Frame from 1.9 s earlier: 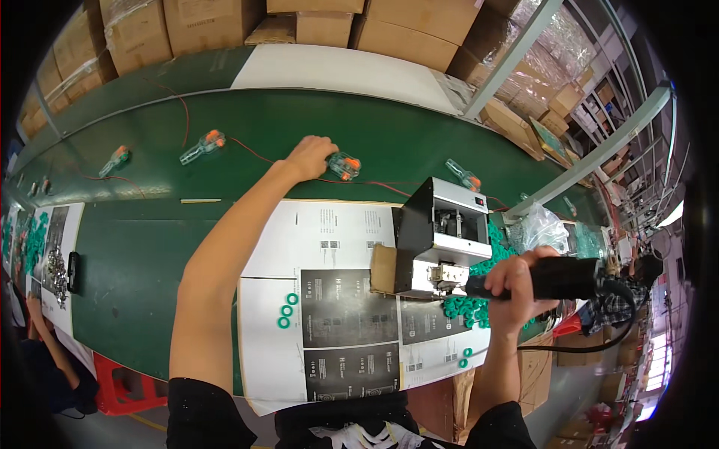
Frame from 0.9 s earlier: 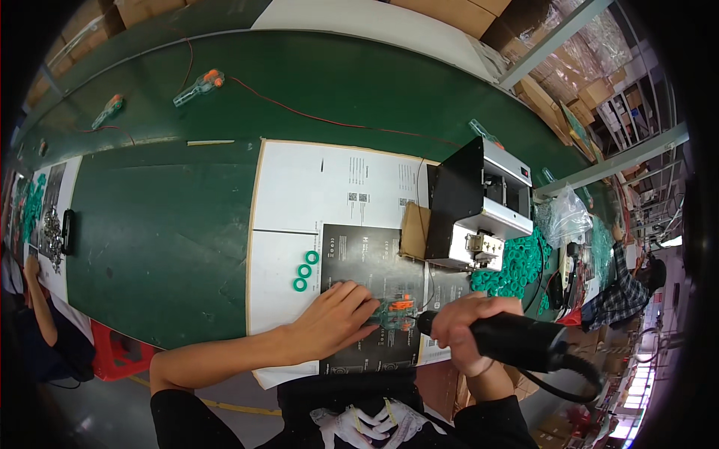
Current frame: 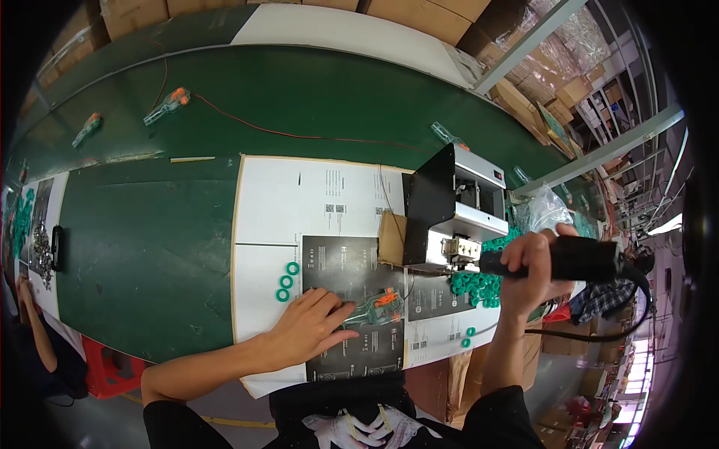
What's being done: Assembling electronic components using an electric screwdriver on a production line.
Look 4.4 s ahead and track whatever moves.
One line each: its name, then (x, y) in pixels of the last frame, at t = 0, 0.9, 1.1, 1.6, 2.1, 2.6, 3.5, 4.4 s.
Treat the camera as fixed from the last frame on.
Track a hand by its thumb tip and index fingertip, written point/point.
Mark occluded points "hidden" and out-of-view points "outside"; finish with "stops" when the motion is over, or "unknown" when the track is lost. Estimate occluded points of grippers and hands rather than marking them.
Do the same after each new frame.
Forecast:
black electric screwdriver: (558, 259) (472, 324) (470, 314) (446, 353) (526, 297) (519, 307) (410, 361) (579, 309)
clear green and orange plastic device: (373, 309) (373, 307) (374, 307) (373, 307) (373, 310) (376, 311) (363, 311) (264, 304)
right hand: (540, 239)/(561, 224) (422, 326)/(456, 291) (422, 319)/(454, 282) (389, 336)/(423, 322) (493, 280)/(512, 257) (495, 291)/(520, 259) (345, 348)/(374, 335) (617, 308)/(625, 260)

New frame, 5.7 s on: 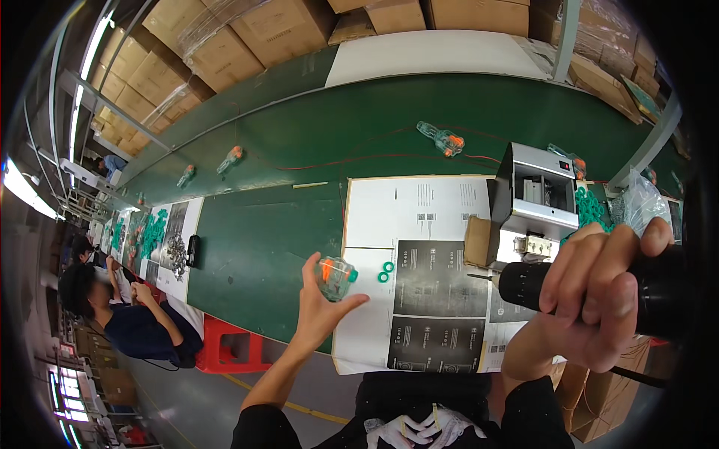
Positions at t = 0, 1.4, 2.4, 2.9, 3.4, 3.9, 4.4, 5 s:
black electric screwdriver: (601, 292) (592, 270) (622, 239) (648, 247) (596, 224) (519, 314) (514, 316) (510, 312)
clear green and orange plastic device: (334, 278) (371, 281) (280, 153) stops
clear green and orange plastic device: (442, 139) (442, 139) (442, 139) (417, 244) (456, 307) stops
green plastic ring: (353, 275) (374, 272) hidden hidden hidden hidden hidden hidden
left hand: (353, 289)/(335, 272) (374, 297)/(355, 294) (369, 152)/(386, 135) (395, 267)/(395, 245) (447, 321)/(453, 299) (440, 326)/(448, 303) stops
right hand: (624, 290)/(647, 219) (603, 262)/(626, 188) (624, 249)/(648, 192) (610, 224)/(637, 187) (564, 215)/(577, 200) (480, 318)/(515, 282) (478, 319)/(515, 289) (484, 320)/(518, 288)

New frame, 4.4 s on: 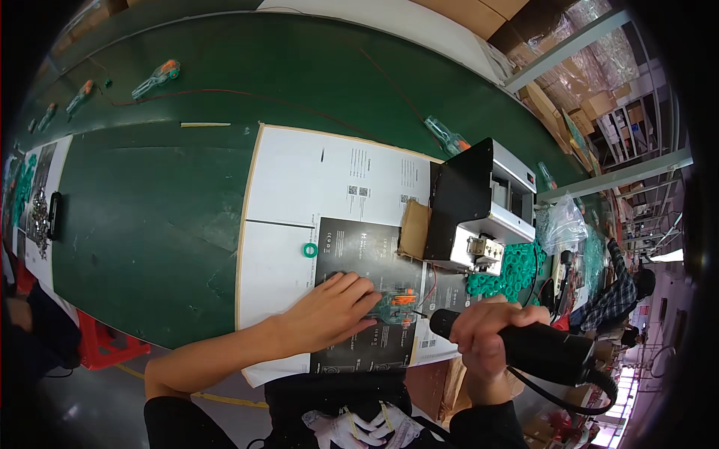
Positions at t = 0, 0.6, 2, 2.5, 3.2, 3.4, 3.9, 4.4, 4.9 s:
black electric screwdriver: (522, 345) (521, 342) (515, 339) (437, 319) (581, 273) (570, 271) (523, 344) (490, 348) (467, 342)
left hand: (371, 324)/(376, 300) (377, 330)/(387, 301) (366, 327)/(374, 297) (356, 320)/(362, 301) (361, 322)/(358, 297) (362, 323)/(361, 296) stops
right hand: (481, 348)/(514, 313) (497, 353)/(521, 314) (465, 334)/(498, 305) (408, 307)/(430, 302) (555, 245)/(575, 232) (544, 248)/(562, 236) (472, 341)/(514, 314) (437, 331)/(476, 312) (428, 322)/(451, 312)

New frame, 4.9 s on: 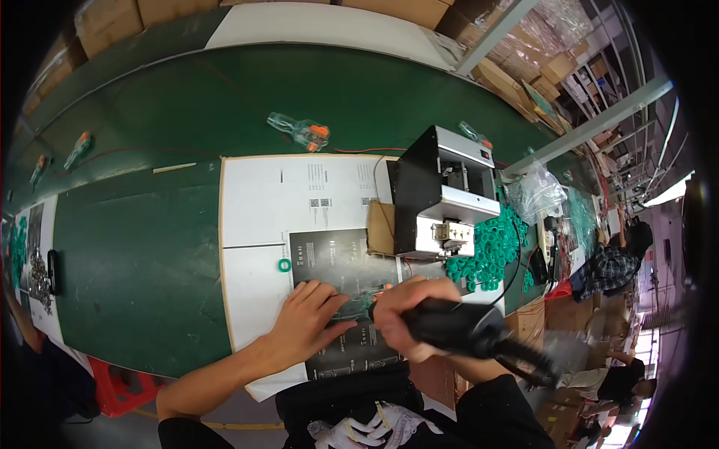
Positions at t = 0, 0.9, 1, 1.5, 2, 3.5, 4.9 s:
black electric screwdriver: (440, 323) (453, 324) (451, 322) (460, 329) (467, 335) (495, 334) (510, 316)
clear green and orange plastic device: (359, 305) (370, 302) (369, 303) (374, 303) (374, 303) (369, 312) (369, 304)
left hand: (351, 327)/(346, 301) (353, 323)/(349, 299) (353, 323)/(349, 302) (359, 329)/(357, 303) (356, 327)/(362, 317) (341, 318)/(337, 302) (351, 318)/(353, 295)
right hand: (399, 311)/(416, 297) (394, 329)/(433, 293) (388, 325)/(426, 291) (405, 334)/(445, 300) (420, 343)/(459, 306) (435, 340)/(468, 315) (456, 320)/(488, 285)

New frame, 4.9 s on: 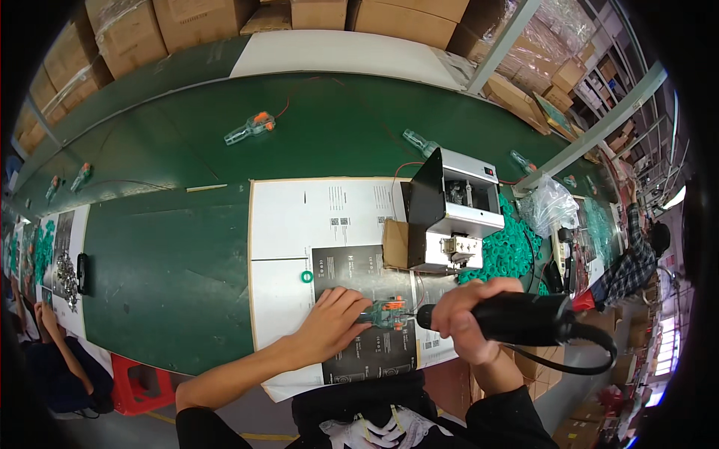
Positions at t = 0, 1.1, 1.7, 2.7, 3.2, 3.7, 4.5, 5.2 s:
black electric screwdriver: (506, 318) (461, 317) (527, 265) (440, 326) (538, 232) (436, 319) (403, 337) (529, 238)
clear green and orange plastic device: (384, 313) (376, 311) (377, 310) (371, 310) (376, 309) (369, 309) (271, 217) (205, 145)
left hand: (367, 326)/(370, 305) (360, 333)/(357, 307) (360, 330)/(357, 306) (360, 332)/(356, 309) (358, 331)/(354, 308) (362, 331)/(357, 310) (359, 333)/(353, 315) (197, 163)/(188, 158)
right hand: (454, 321)/(485, 289) (416, 304)/(438, 294) (493, 251)/(513, 227) (388, 314)/(411, 301) (514, 220)/(533, 197) (381, 326)/(417, 292) (351, 323)/(364, 310) (497, 234)/(516, 216)

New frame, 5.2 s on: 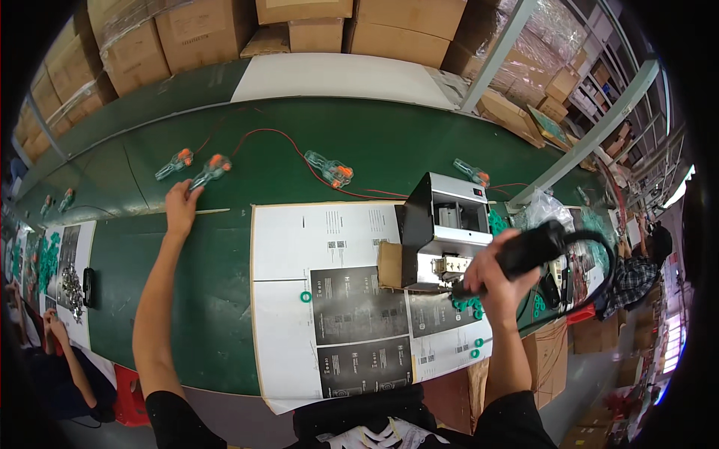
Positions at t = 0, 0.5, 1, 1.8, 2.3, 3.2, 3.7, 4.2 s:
black electric screwdriver: (517, 257) (527, 316) (518, 320) (446, 329) (529, 279) (435, 325) (414, 346) (539, 258)
clear green and orange plastic device: (330, 169) (322, 172) (367, 313) (367, 323) (371, 322) (362, 325) (361, 324) (371, 325)
left hand: (202, 187)/(194, 181) (301, 167)/(317, 153) (346, 326)/(349, 304) (353, 345)/(350, 320) stops
right hand: (485, 255)/(504, 236) (490, 320)/(513, 291) (471, 320)/(504, 292) (395, 325)/(413, 310) (489, 266)/(506, 252) (384, 328)/(413, 301) (359, 335)/(375, 321) (512, 243)/(532, 222)

